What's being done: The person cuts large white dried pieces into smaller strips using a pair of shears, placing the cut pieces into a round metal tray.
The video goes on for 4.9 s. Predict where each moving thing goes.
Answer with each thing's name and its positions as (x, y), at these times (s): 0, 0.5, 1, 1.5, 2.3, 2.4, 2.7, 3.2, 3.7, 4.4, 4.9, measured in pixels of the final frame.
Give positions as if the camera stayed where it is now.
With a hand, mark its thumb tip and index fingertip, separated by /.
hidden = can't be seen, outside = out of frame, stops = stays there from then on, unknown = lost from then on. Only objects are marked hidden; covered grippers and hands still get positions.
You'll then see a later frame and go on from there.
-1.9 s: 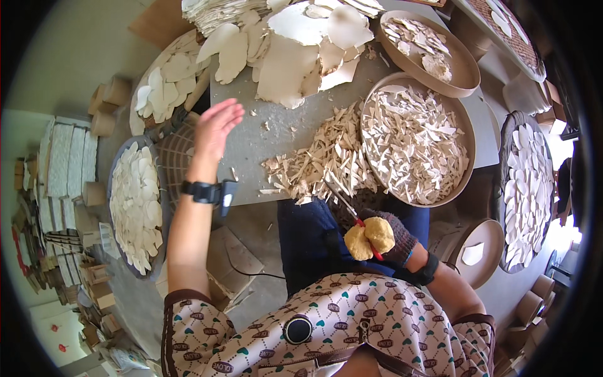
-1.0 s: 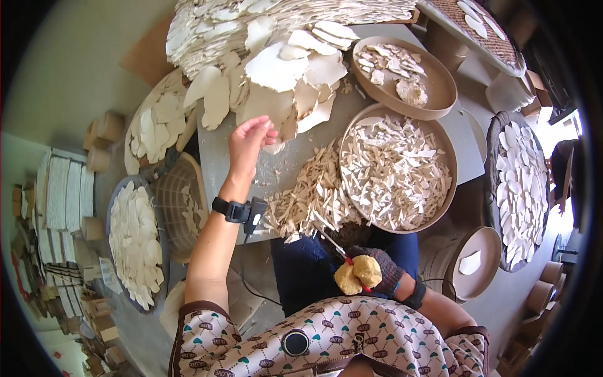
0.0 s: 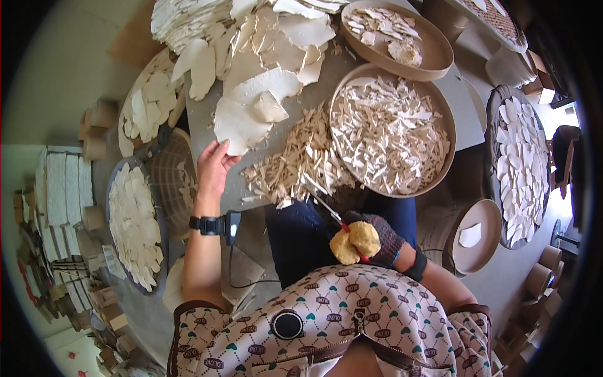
red shears with yellow padded handles: (345, 228) (347, 235) (351, 233) (374, 240) (353, 240) (352, 240) (347, 241) (356, 212) (342, 194) (340, 205) (339, 208)
large elongated white dried slice: (249, 109) (251, 103) (251, 103) (251, 103) (251, 103) (251, 103) (246, 104) (254, 170) (295, 180) (291, 189) (291, 195)
small white dried chunk: (270, 107) (253, 133) (277, 143) (368, 98) hidden hidden hidden hidden hidden hidden hidden
left hand: (228, 144)/(230, 136) (263, 143)/(251, 123) (264, 144)/(271, 132) (342, 124)/(348, 110) (253, 148)/(238, 135) (259, 143)/(239, 125) (241, 144)/(240, 125) (220, 180)/(231, 167) (276, 187)/(255, 160) (280, 188)/(266, 154) (278, 194)/(272, 160)
right hand: (347, 246)/(343, 232) (350, 255)/(348, 237) (353, 254)/(350, 234) (374, 250)/(370, 240) (356, 239)/(348, 238) (352, 245)/(345, 238) (350, 257)/(344, 238) (361, 215)/(353, 215) (332, 204)/(324, 200) (335, 221)/(328, 217) (334, 229)/(329, 222)

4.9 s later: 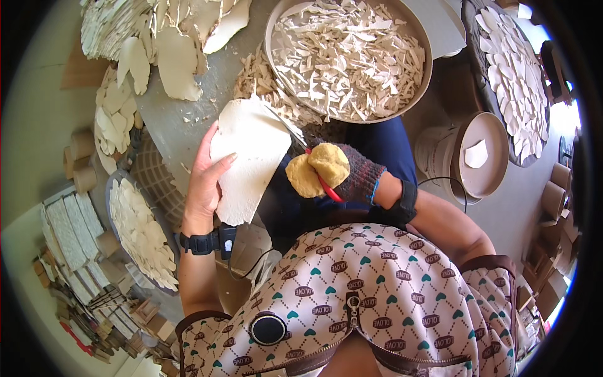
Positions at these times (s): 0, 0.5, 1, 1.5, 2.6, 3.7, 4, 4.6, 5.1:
red shears with yellow padded handles: (309, 153) (310, 148) (293, 138) (289, 140) (283, 142) (286, 145) (296, 143) (298, 154) (300, 165)
large elongated white dried slice: (248, 155) (253, 157) (226, 135) (219, 136) (216, 139) (220, 147) (224, 148) (214, 138) (212, 135)
left hand: (233, 158)/(220, 124) (237, 159)/(225, 126) (188, 229)/(204, 163) (226, 146)/(229, 133) (227, 148)/(221, 135) (234, 160)/(218, 147) (236, 164)/(218, 145) (209, 151)/(189, 133) (203, 144)/(188, 119)
right hand: (308, 178)/(303, 171) (310, 175)/(305, 168) (290, 177)/(285, 153) (293, 181)/(285, 158) (284, 176)/(276, 156) (284, 172)/(280, 163) (293, 180)/(289, 162) (299, 175)/(286, 167) (310, 188)/(296, 184)

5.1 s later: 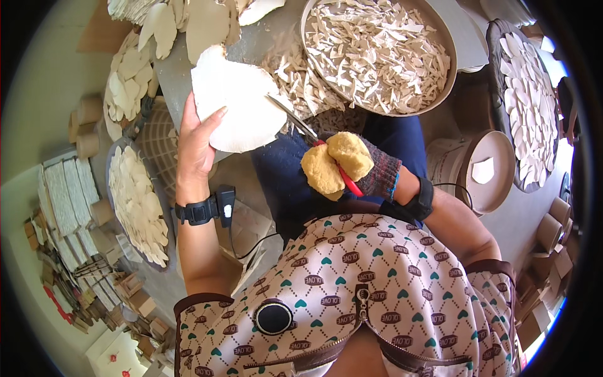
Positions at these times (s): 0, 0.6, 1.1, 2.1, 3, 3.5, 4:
red shears with yellow padded handles: (321, 145) (330, 144) (320, 145) (318, 129) (320, 131) stops
large elongated white dried slice: (236, 102) (207, 114) (219, 119) (257, 117) (258, 113) (266, 117) (269, 121)
left hand: (225, 109)/(213, 83) (203, 121)/(195, 115) (213, 123)/(208, 125) (242, 123)/(234, 104) (248, 124)/(220, 94) (251, 128)/(229, 91) (255, 131)/(234, 93)
right hand: (328, 170)/(313, 164) (340, 152)/(322, 152) (336, 140)/(313, 144) (317, 150)/(308, 147) (315, 153)/(308, 148) (320, 153)/(309, 151) (324, 154)/(314, 149)

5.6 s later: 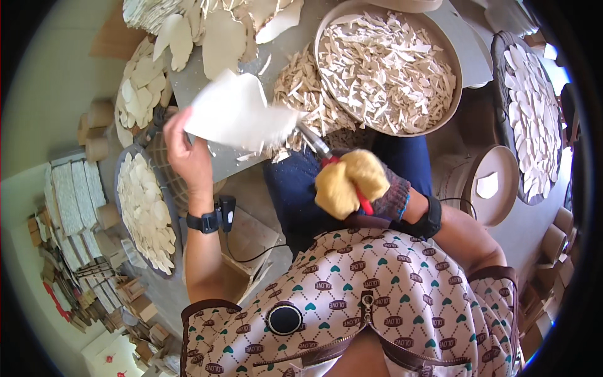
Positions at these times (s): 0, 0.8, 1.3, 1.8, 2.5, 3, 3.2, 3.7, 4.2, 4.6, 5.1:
red shears with yellow padded handles: (334, 165) (343, 129) (340, 123) (325, 146) (332, 150) (353, 143) (349, 146) (339, 144) (348, 151) (346, 155) (338, 146)
large elongated white dried slice: (236, 115) (283, 147) (285, 145) (251, 140) (248, 138) (235, 132) (240, 132) (243, 133) (101, 101) hidden hidden
large broad white dried slice: (223, 42) (223, 42) (223, 42) (223, 42) (223, 42) (223, 42) (223, 42) (223, 42) (223, 42) (223, 42) (198, 93)
left hand: (204, 128)/(202, 119) (261, 175)/(248, 142) (270, 178)/(242, 148) (231, 166)/(211, 147) (225, 157)/(211, 130) (205, 155)/(210, 152) (207, 166)/(205, 154) (218, 148)/(199, 124) (139, 119)/(137, 113) (247, 76)/(212, 60) (202, 123)/(203, 111)
right hand: (344, 180)/(329, 175) (327, 162)/(321, 139) (320, 154)/(312, 132) (319, 180)/(316, 161) (339, 158)/(325, 167) (353, 155)/(342, 156) (351, 157)/(340, 160) (341, 160)/(328, 156) (359, 159)/(348, 157) (351, 168)/(342, 163) (347, 153)/(336, 149)

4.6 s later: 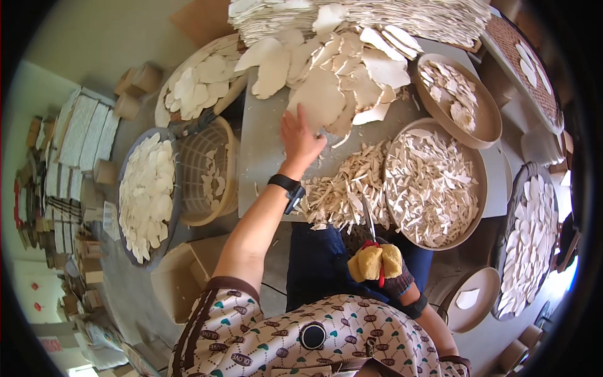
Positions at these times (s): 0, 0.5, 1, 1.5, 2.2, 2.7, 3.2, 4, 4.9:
red shears with yellow padded handles: (375, 245) (377, 238) (379, 240) (378, 241) (381, 256) (377, 248) (378, 250) (379, 239) (373, 234)
large broad white dried slice: (318, 99) (294, 142) (352, 209) (354, 212) (319, 196) (339, 196) (346, 191) (353, 205) (339, 200)
left hand: (319, 136)/(298, 106) (276, 164)/(279, 153) (325, 231)/(306, 194) (324, 230)/(313, 194) (265, 184)/(280, 176) (312, 201)/(293, 171) (322, 204)/(296, 165) (325, 218)/(306, 174) (309, 210)/(321, 200)
right hand: (374, 257)/(369, 249) (382, 247)/(373, 239) (363, 262)/(365, 250) (361, 268)/(365, 253) (383, 269)/(373, 263) (386, 254)/(372, 251) (378, 263)/(368, 256) (365, 257)/(365, 244) (356, 263)/(362, 242)

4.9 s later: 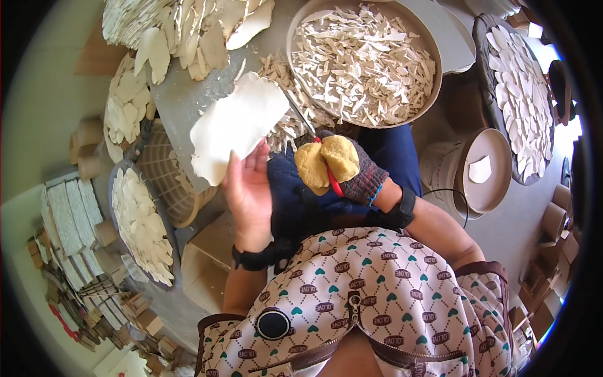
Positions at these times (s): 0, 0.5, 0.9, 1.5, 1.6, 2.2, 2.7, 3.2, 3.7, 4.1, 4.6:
red shears with yellow padded handles: (318, 141) (319, 133) (318, 137) (320, 133) (320, 132) (326, 131) (320, 152) (323, 156) (311, 163) (310, 162) (312, 142)
large broad white dried slice: (236, 125) (244, 114) (239, 115) (237, 117) (244, 119) (246, 124) (234, 113) (241, 116) (224, 143) (227, 145) (234, 129)
left hand: (228, 152)/(242, 136) (256, 139)/(257, 129) (248, 124)/(251, 113) (249, 129)/(253, 120) (256, 134)/(254, 122) (251, 141)/(239, 120) (233, 124)/(208, 104) (237, 127)/(220, 105) (216, 147)/(213, 146) (215, 147)/(217, 150) (220, 146)/(205, 129)
right hand: (315, 180)/(311, 156) (316, 171)/(312, 149) (314, 172)/(308, 154) (315, 174)/(309, 152) (315, 163)/(309, 148) (319, 164)/(310, 147) (323, 177)/(310, 170) (330, 172)/(321, 171) (333, 162)/(313, 166) (331, 168)/(304, 169) (308, 174)/(301, 163)

